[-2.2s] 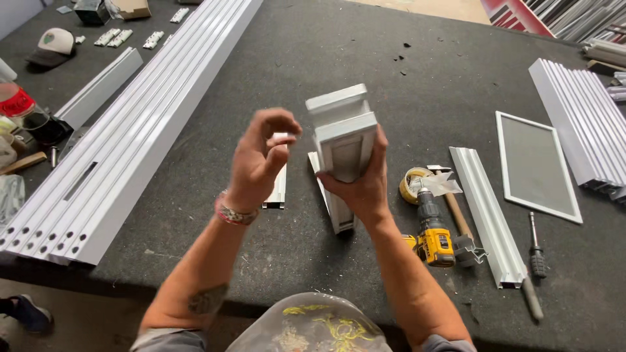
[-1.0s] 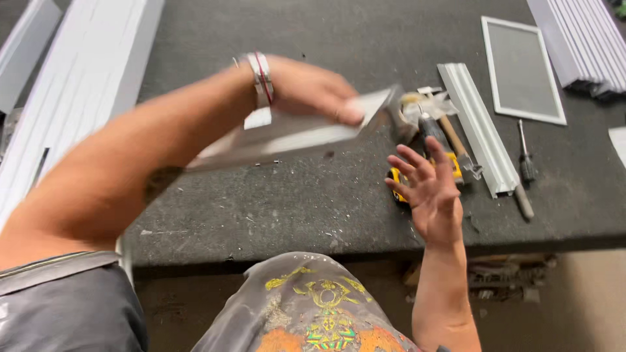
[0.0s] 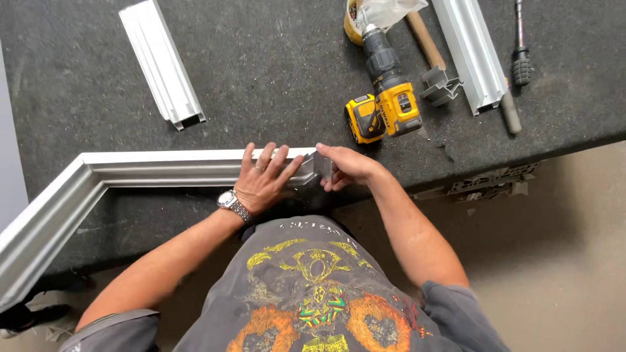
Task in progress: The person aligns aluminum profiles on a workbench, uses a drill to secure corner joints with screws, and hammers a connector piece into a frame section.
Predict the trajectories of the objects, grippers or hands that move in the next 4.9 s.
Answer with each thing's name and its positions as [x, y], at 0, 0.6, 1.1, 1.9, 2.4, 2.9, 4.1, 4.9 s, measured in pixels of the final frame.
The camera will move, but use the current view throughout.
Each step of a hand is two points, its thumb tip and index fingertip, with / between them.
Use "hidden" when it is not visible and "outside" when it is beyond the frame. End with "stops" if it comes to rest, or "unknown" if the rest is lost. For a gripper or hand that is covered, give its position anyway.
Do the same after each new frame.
L-shaped white aluminum frame section: [186, 168] [187, 170] [182, 168] [182, 167] [180, 168] [179, 168] [174, 163] [181, 170]
left hand: [290, 183]/[300, 158] [299, 196]/[294, 152] [298, 179]/[296, 154] [307, 181]/[295, 151] [310, 183]/[296, 152] [305, 192]/[298, 153] [311, 191]/[294, 150] [313, 177]/[294, 153]
right hand: [315, 147]/[317, 157] [315, 170]/[317, 173] [321, 182]/[328, 177] [317, 174]/[328, 166] [311, 165]/[328, 163] [324, 169]/[335, 175] [324, 157]/[313, 158] [328, 168]/[326, 156]

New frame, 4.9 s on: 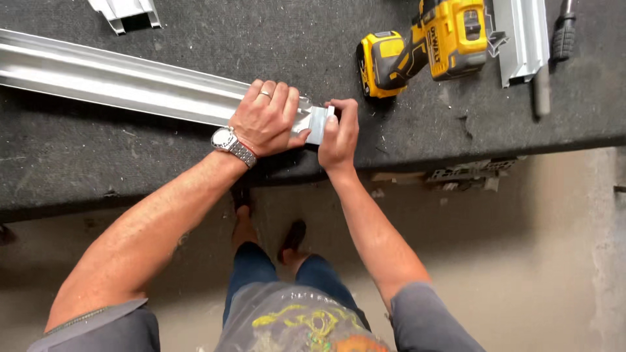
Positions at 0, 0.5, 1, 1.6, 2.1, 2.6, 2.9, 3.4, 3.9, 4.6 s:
L-shaped white aluminum frame section: [117, 80] [128, 85] [139, 89] [124, 77] [118, 71] [128, 71] [136, 71] [118, 70] [119, 73] [120, 66]
left hand: [311, 128]/[291, 92] [315, 129]/[295, 97] [313, 126]/[298, 92] [308, 152]/[300, 86] [303, 150]/[298, 85] [321, 145]/[298, 86] [322, 141]/[300, 86] [316, 142]/[295, 85] [299, 148]/[299, 87] [309, 143]/[324, 95]
right hand: [333, 118]/[332, 104] [325, 131]/[322, 95] [322, 123]/[320, 93] [325, 117]/[334, 135] [329, 107]/[329, 127] [330, 109]/[330, 127] [327, 110]/[331, 128] [327, 113]/[332, 132] [326, 114]/[331, 134] [313, 106]/[321, 125]

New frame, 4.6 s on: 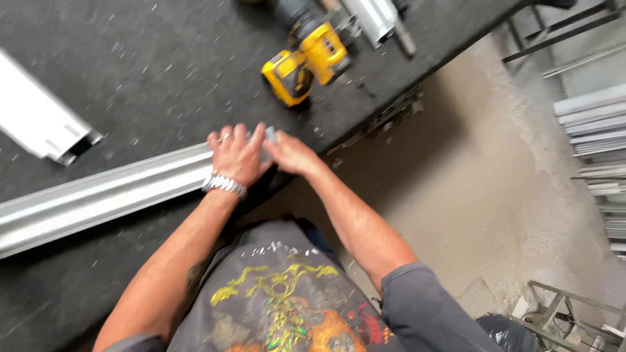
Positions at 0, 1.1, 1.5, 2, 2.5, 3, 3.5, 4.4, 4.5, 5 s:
L-shaped white aluminum frame section: [98, 194] [133, 194] [114, 195] [118, 190] [119, 189] [117, 192] [114, 192] stops
wooden-handled hammer: [331, 5] outside [406, 54] [317, 189] [316, 188] [312, 194] [309, 192] [306, 183] [315, 182] [298, 175]
left hand: [267, 166]/[259, 128] [274, 168]/[262, 137] [268, 166]/[257, 136] [269, 164]/[257, 134] [269, 167]/[260, 128] [252, 171]/[231, 128] [251, 170]/[229, 128] stops
right hand: [256, 142]/[268, 149] outside [400, 97]/[411, 73] [325, 215]/[326, 195] [323, 215]/[324, 194] [316, 224]/[319, 200] [315, 221]/[317, 197] [312, 213]/[315, 191] [314, 213]/[322, 190] [302, 207]/[305, 182]

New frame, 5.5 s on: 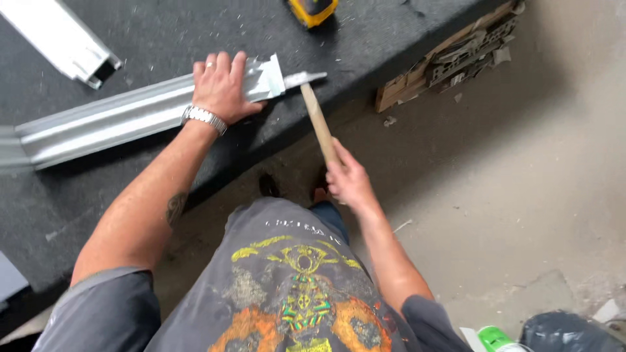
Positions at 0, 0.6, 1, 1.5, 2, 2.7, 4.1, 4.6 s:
L-shaped white aluminum frame section: [122, 119] [135, 114] [140, 112] [145, 117] [134, 119] [126, 120] [129, 104] [23, 130]
metal corner connector: [273, 77] [273, 77] [273, 77] [273, 77] [273, 77] [273, 77] [273, 77] [172, 70]
wooden-handled hammer: [320, 125] [332, 122] [346, 94] [341, 99] [345, 116] [328, 116] [311, 110] [295, 76]
left hand: [262, 109]/[243, 59] [256, 105]/[236, 56] [252, 105]/[232, 57] [264, 114]/[247, 65] [259, 119]/[247, 67] [258, 113]/[240, 67] [277, 107]/[235, 61] [192, 120]/[140, 31]
right hand: [330, 162]/[334, 140] [329, 164]/[337, 138] [343, 132]/[346, 109] [334, 142]/[338, 115] [342, 152]/[349, 129] [336, 156]/[342, 130] [318, 152]/[322, 128] [300, 114]/[304, 84]

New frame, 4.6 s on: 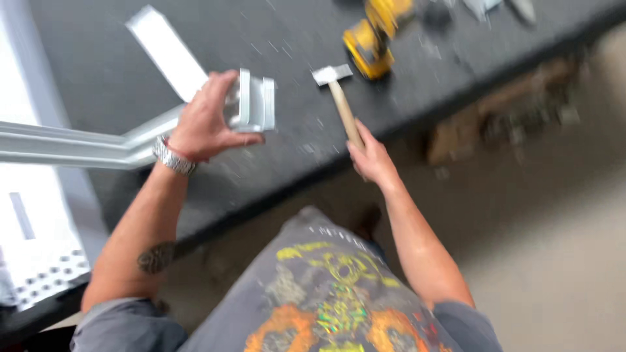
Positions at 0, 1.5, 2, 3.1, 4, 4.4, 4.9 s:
L-shaped white aluminum frame section: [156, 135] [156, 194] [158, 241] [204, 210] [259, 156] [262, 150] [262, 147]
metal corner connector: [256, 103] [106, 89] [132, 126] [299, 62] [315, 92] [320, 87] [323, 83]
wooden-handled hammer: [345, 115] [293, 146] [293, 146] [332, 110] [327, 165] [331, 154] [327, 159]
left hand: [262, 140]/[240, 77] outside [50, 118]/[108, 125] [300, 84]/[301, 55] [316, 91]/[314, 81] [323, 95]/[319, 75] [322, 92]/[327, 70]
right hand: [346, 148]/[352, 124] [217, 205]/[218, 128] [238, 209]/[236, 149] [332, 145]/[346, 129] [345, 182]/[357, 173] stops

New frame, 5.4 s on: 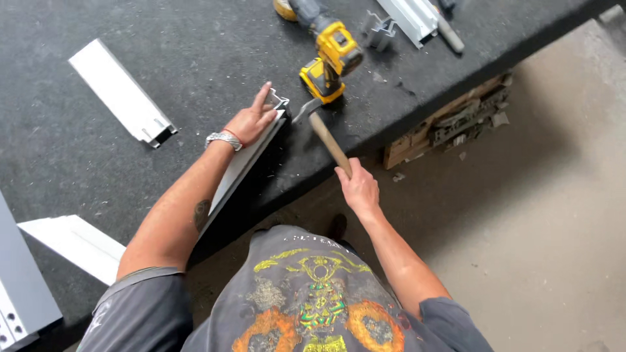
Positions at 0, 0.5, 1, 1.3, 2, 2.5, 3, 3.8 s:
L-shaped white aluminum frame section: [223, 191] [156, 263] [253, 173] [160, 282] [207, 212] stops
metal corner connector: [278, 101] [276, 95] [277, 101] [275, 93] [305, 163] [296, 136] [314, 158] [307, 159]
wooden-handled hammer: [331, 145] [343, 166] [304, 173] [308, 172] [324, 129] [384, 200] [360, 178] [365, 177]
left hand: [275, 113]/[269, 84] [280, 110]/[282, 99] [290, 98]/[284, 106] [294, 98]/[279, 95] [309, 162]/[303, 145] [296, 157]/[295, 139] [312, 159]/[307, 149] [308, 157]/[307, 148]
right hand: [337, 170]/[346, 168] [353, 188]/[361, 182] [320, 189]/[330, 180] [320, 191]/[331, 184] [333, 155]/[346, 146] [387, 227]/[390, 223] [370, 209]/[371, 199] [380, 213]/[381, 187]

